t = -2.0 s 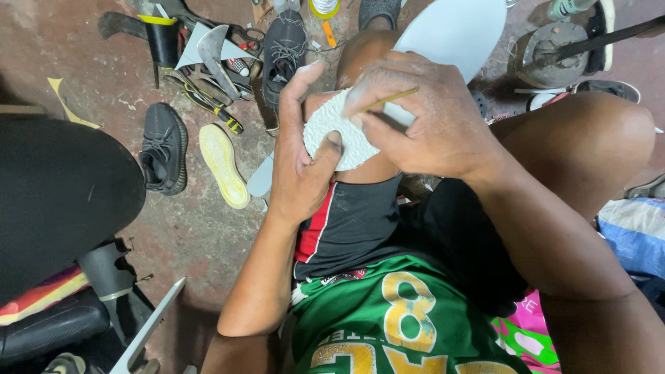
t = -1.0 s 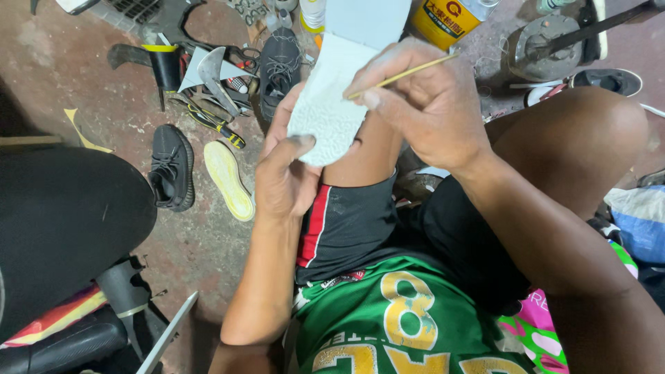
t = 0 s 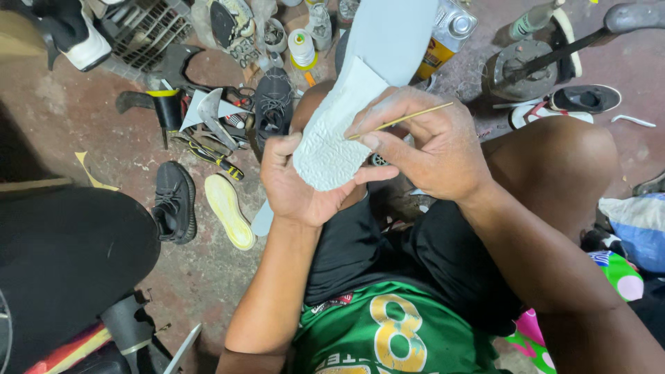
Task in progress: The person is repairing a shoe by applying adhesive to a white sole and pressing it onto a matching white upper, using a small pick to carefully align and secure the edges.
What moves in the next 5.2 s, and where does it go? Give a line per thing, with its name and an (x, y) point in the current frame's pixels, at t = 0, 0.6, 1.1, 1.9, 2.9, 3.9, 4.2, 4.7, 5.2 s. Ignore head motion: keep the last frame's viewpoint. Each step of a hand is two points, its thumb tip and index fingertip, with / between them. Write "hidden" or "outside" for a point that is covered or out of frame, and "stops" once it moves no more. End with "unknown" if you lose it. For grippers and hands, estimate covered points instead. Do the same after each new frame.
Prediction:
pale grey sole with white heel pad: (366, 78) (378, 33) (372, 41) (328, 37) (327, 34) (352, 44) (356, 46) (363, 45) (344, 41)
thin wooden stick: (401, 119) (432, 108) (417, 117) (415, 121) (414, 117) (429, 93) (431, 84) (436, 86) (416, 105)
left hand: (288, 128)/(354, 97) (322, 91)/(354, 51) (316, 93)/(348, 52) (308, 110)/(319, 56) (321, 113)/(309, 56) (337, 120)/(328, 63) (340, 121)/(333, 64) (341, 121)/(335, 66) (324, 116)/(325, 60)
right hand: (369, 138)/(359, 129) (394, 119)/(390, 109) (377, 128)/(374, 116) (376, 133)/(374, 118) (374, 124)/(373, 112) (384, 101)/(384, 89) (392, 95)/(389, 82) (391, 93)/(389, 82) (383, 124)/(380, 117)

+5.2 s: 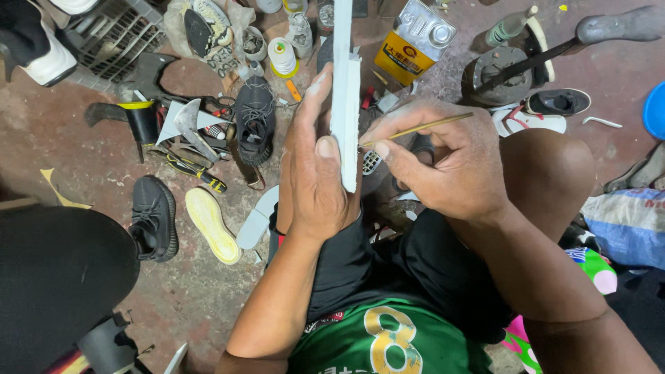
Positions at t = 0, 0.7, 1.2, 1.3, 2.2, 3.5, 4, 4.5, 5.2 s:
pale grey sole with white heel pad: (345, 66) (351, 70) (355, 70) (356, 69) (358, 71) (355, 72) (358, 76) (352, 74) (348, 76)
thin wooden stick: (416, 129) (422, 120) (427, 102) (428, 98) (430, 95) (433, 81) (434, 64) (431, 74) (427, 69)
right hand: (382, 147)/(379, 139) (383, 136)/(378, 126) (387, 118)/(381, 107) (388, 114)/(384, 102) (390, 114)/(383, 102) (390, 97)/(386, 85) (387, 79)/(390, 69) (384, 85)/(382, 82) (380, 85)/(381, 79)

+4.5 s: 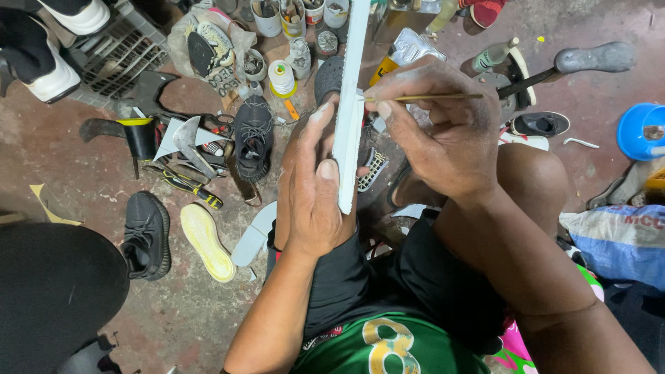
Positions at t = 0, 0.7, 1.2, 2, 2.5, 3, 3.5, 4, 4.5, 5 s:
pale grey sole with white heel pad: (351, 96) (348, 97) (349, 97) (348, 95) (352, 94) (347, 92) (344, 94) (339, 94) (338, 89) (329, 87)
thin wooden stick: (424, 98) (420, 93) (419, 92) (418, 95) (424, 94) (417, 104) (416, 99) (409, 88) (407, 112) (400, 119)
left hand: (324, 162)/(326, 104) (327, 164)/(330, 106) (325, 167)/(328, 107) (324, 163)/(327, 105) (327, 164)/(327, 106) (323, 161)/(323, 105) (324, 163)/(322, 106) (319, 163)/(320, 103) (320, 154)/(315, 101) (309, 157)/(307, 102)
right hand: (381, 107)/(379, 103) (377, 106)/(378, 100) (376, 105)/(377, 99) (376, 106)/(377, 100) (379, 101)/(379, 90) (376, 111)/(375, 102) (373, 107)/(373, 102) (370, 98)/(370, 93) (368, 121)/(368, 115) (363, 134)/(360, 125)

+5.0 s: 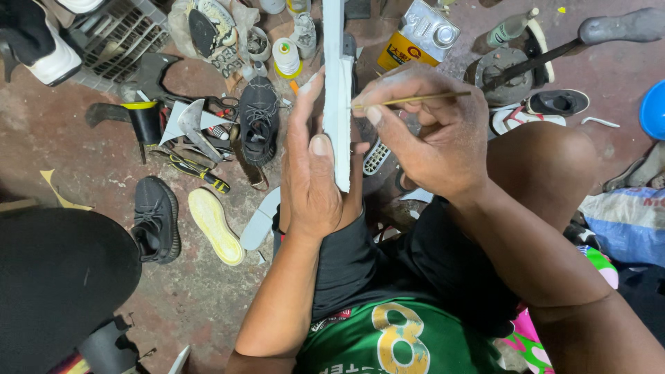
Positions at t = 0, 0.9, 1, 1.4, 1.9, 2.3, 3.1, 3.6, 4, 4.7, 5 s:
pale grey sole with white heel pad: (337, 66) (302, 55) (281, 64) (245, 78) (317, 59) (340, 67) (337, 73) (332, 74) (324, 73) stops
thin wooden stick: (412, 100) (475, 77) (482, 73) (470, 82) (451, 87) (409, 99) (407, 98) (401, 74) (395, 94) (385, 61) (388, 70)
left hand: (316, 142)/(314, 84) (254, 125)/(289, 86) (242, 132)/(275, 98) (235, 143)/(270, 104) (300, 130)/(300, 80) (321, 134)/(321, 84) (325, 143)/(320, 93) (323, 147)/(315, 94) (313, 145)/(306, 95) stops
right hand: (373, 117)/(369, 107) (454, 93)/(443, 96) (465, 88)/(452, 91) (447, 103)/(434, 103) (417, 102)/(418, 91) (375, 118)/(375, 105) (371, 115)/(370, 108) (361, 94)/(366, 87) (358, 115)/(356, 106) (345, 84)/(348, 78) (348, 91)/(351, 84)

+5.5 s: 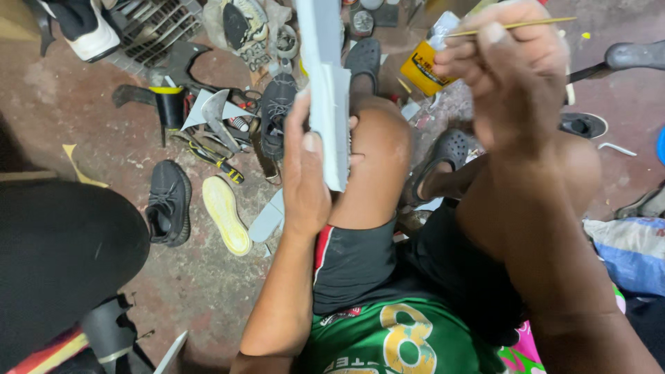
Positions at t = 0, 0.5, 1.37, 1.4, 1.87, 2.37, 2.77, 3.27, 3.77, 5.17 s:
pale grey sole with white heel pad: (325, 71) (262, 168) (281, 168) (281, 167) (289, 175) (307, 139) (307, 139) (307, 139) (307, 139) hidden
thin wooden stick: (509, 26) (545, 79) hidden hidden hidden hidden hidden hidden hidden (572, 65)
pale grey sole with white heel pad: (269, 216) (269, 216) (269, 216) (269, 216) (269, 216) (267, 184) (266, 160) (264, 133) (293, 72) outside
grid-patterned heel piece: (388, 149) (388, 149) (388, 149) (388, 149) (388, 149) (388, 149) (388, 149) (388, 149) (384, 108) (538, 39)
left hand: (306, 135)/(307, 89) (269, 188)/(284, 170) (305, 192)/(304, 184) (305, 192)/(305, 184) (311, 202)/(303, 194) (280, 217)/(257, 201) (275, 220)/(249, 213) (266, 186)/(252, 182) (244, 132)/(262, 118) (428, 51)/(419, 3)
right hand: (495, 25)/(482, 23) (551, 85)/(531, 99) (526, 96)/(520, 104) (525, 97)/(519, 104) (514, 103)/(518, 116) (405, 172)/(410, 124) (385, 158)/(392, 166) (358, 164)/(362, 169) (378, 127)/(381, 130) (533, 62)/(525, 64)

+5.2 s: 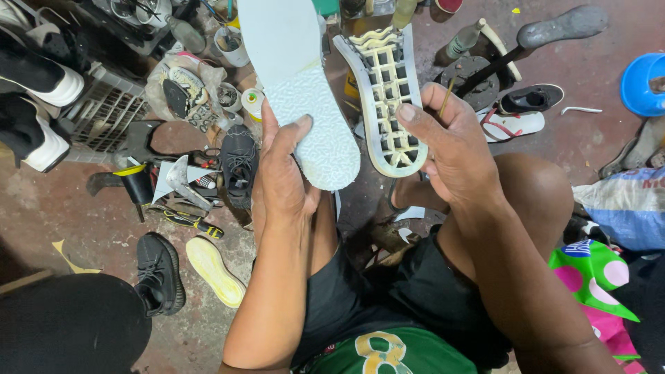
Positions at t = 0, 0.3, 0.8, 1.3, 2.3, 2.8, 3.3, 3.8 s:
thin wooden stick: (445, 102) (448, 96) (444, 99) (431, 89) (440, 93) (446, 107) (452, 121) (458, 135)
pale grey sole with white heel pad: (296, 75) (301, 83) (304, 81) (318, 92) (322, 102) (325, 128) (327, 151) (321, 138)
grid-patterned heel piece: (384, 102) (386, 102) (381, 100) (378, 110) (386, 116) (407, 137) (394, 145) (398, 144)
left hand: (304, 125)/(287, 78) (295, 132)/(303, 87) (304, 125)/(298, 80) (310, 121)/(324, 104) (313, 116)/(323, 98) unknown
right hand: (406, 109)/(403, 110) (405, 110)/(401, 108) (397, 111)/(404, 115) (399, 104)/(386, 110) (413, 93)/(393, 103) (434, 109)/(425, 123) (433, 126)/(425, 129) (422, 150)/(421, 138)

